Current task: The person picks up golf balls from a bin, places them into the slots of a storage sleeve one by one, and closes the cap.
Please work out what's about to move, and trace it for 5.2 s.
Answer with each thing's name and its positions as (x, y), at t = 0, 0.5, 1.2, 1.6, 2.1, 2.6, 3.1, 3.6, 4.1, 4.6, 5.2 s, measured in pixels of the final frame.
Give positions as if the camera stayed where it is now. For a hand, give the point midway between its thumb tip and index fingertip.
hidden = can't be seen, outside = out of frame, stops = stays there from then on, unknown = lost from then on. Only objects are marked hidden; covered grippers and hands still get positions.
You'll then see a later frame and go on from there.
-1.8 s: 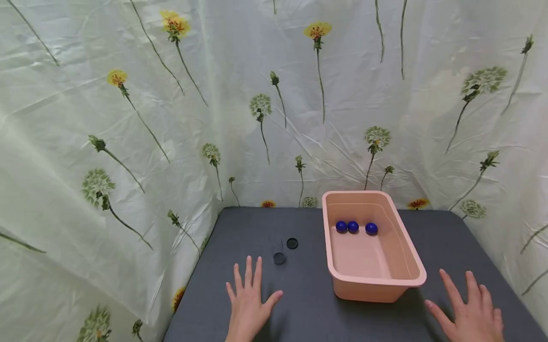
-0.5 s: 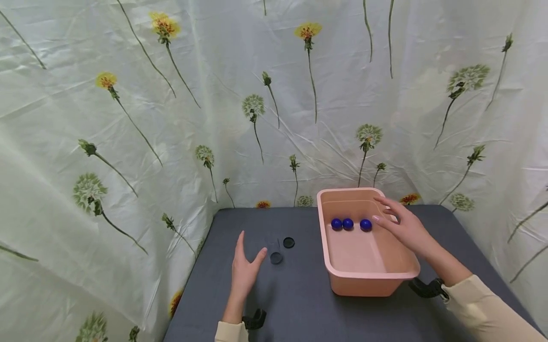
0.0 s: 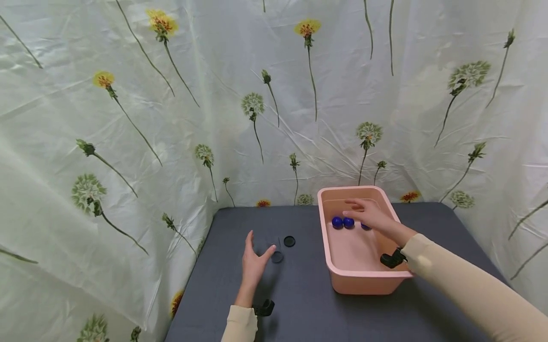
blue golf ball: (337, 223) (337, 223) (334, 222) (331, 227) (331, 236) (335, 234) (338, 230) (333, 226) (321, 241) (316, 249) (315, 254)
clear plastic storage sleeve: (277, 249) (277, 249) (271, 247) (275, 253) (278, 257) (278, 257) (281, 254) (285, 253) (295, 256) (299, 260) (300, 263)
left hand: (260, 239) (269, 237) (270, 240) (276, 244) (279, 249) (281, 250) (286, 248) (292, 252) (302, 255) (306, 260) (307, 265)
right hand: (344, 208) (335, 213) (330, 225) (329, 231) (330, 242) (334, 240) (336, 237) (329, 233) (318, 247) (312, 255) (311, 259)

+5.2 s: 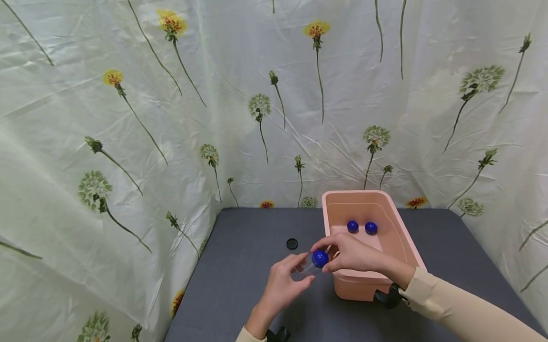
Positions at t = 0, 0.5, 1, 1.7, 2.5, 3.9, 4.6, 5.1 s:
blue golf ball: (319, 258) (291, 276) (287, 277) stops
blue golf ball: (353, 226) (353, 226) (353, 226) (353, 226) (353, 226) (344, 239) (347, 231) (344, 225)
right hand: (315, 263) (314, 263) (320, 239) (330, 213) (341, 223) (344, 244) (343, 236) (339, 230)

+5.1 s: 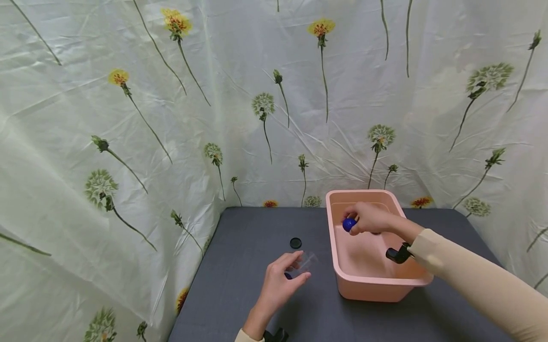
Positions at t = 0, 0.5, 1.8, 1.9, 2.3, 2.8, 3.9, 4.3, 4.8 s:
blue golf ball: (349, 224) (342, 229) (323, 256) (323, 257) (321, 257) (309, 267) (300, 274) stops
right hand: (344, 230) (336, 234) (315, 262) (315, 262) (313, 263) (313, 264) (332, 215) (342, 210) (353, 218)

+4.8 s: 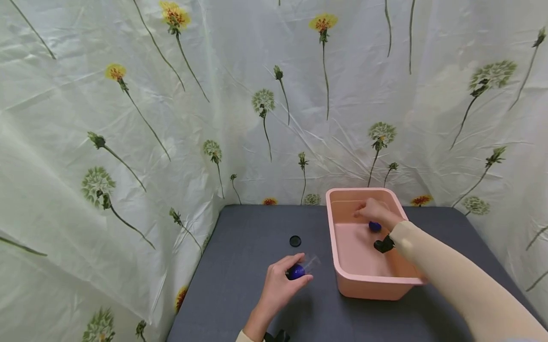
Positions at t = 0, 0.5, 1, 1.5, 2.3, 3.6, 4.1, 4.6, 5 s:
blue golf ball: (375, 226) (373, 228) (363, 237) (357, 234) (353, 230) (328, 252) (323, 258) stops
right hand: (354, 216) (363, 224) (361, 243) (354, 241) (346, 237) (319, 256) (314, 262) stops

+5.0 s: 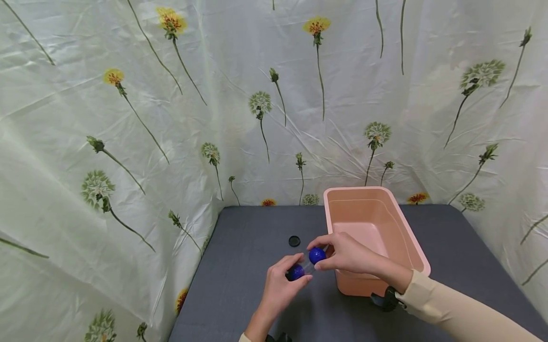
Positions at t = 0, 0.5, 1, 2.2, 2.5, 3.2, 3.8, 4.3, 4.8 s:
blue golf ball: (297, 272) (297, 272) (293, 272) (262, 269) (258, 270) (262, 271) (263, 273) stops
blue golf ball: (317, 256) (316, 257) (303, 263) (269, 258) (265, 258) (270, 259) (272, 262) stops
clear plastic storage sleeve: (302, 267) (302, 268) (297, 268) (265, 264) (261, 265) (265, 266) (266, 269) stops
left hand: (307, 267) (307, 268) (303, 266) (268, 261) (263, 262) (268, 263) (270, 265) stops
right hand: (308, 261) (307, 262) (306, 260) (286, 250) (286, 249) (293, 246) (292, 243) (285, 247) (289, 252)

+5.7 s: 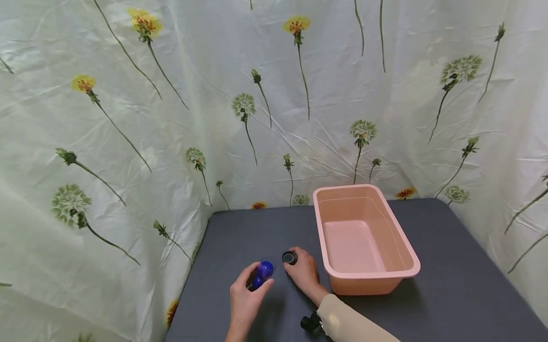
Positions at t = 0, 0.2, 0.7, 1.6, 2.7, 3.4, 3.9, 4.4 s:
blue golf ball: (258, 281) (257, 280) (252, 278) (259, 277) (275, 281) (278, 278) (274, 275) hidden
blue golf ball: (265, 270) (264, 269) (260, 267) (267, 265) (282, 271) (283, 268) (279, 266) (266, 260)
clear plastic storage sleeve: (261, 276) (260, 274) (255, 272) (262, 271) (278, 276) (280, 272) (277, 270) (267, 264)
round black cap: (289, 257) (285, 258) (277, 259) (277, 257) (289, 263) (289, 257) (285, 255) (265, 249)
left hand: (264, 272) (262, 272) (258, 269) (267, 269) (285, 273) (287, 270) (282, 266) (266, 257)
right hand: (284, 259) (281, 260) (271, 261) (270, 258) (282, 268) (283, 263) (282, 261) (306, 249)

